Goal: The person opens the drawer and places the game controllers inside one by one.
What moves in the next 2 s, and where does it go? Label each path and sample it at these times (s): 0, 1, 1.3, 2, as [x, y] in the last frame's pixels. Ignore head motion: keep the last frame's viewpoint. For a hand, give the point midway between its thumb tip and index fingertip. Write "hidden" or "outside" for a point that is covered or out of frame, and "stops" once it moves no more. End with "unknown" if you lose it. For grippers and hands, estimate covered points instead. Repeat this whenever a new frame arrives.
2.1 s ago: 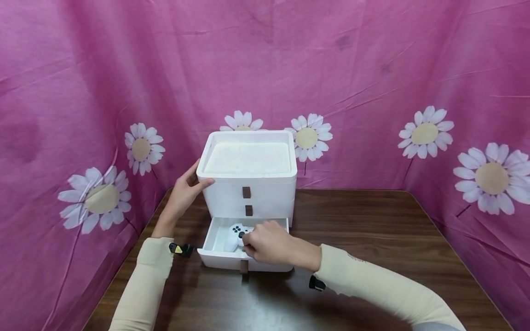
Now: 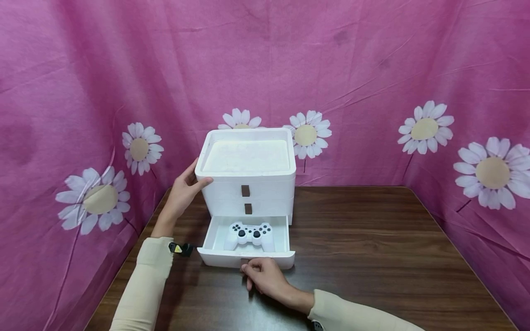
white drawer with brown pull tab: [245, 249] [248, 238] [249, 232] [250, 225]
right hand: [245, 275] [250, 257] [251, 248] [252, 233]

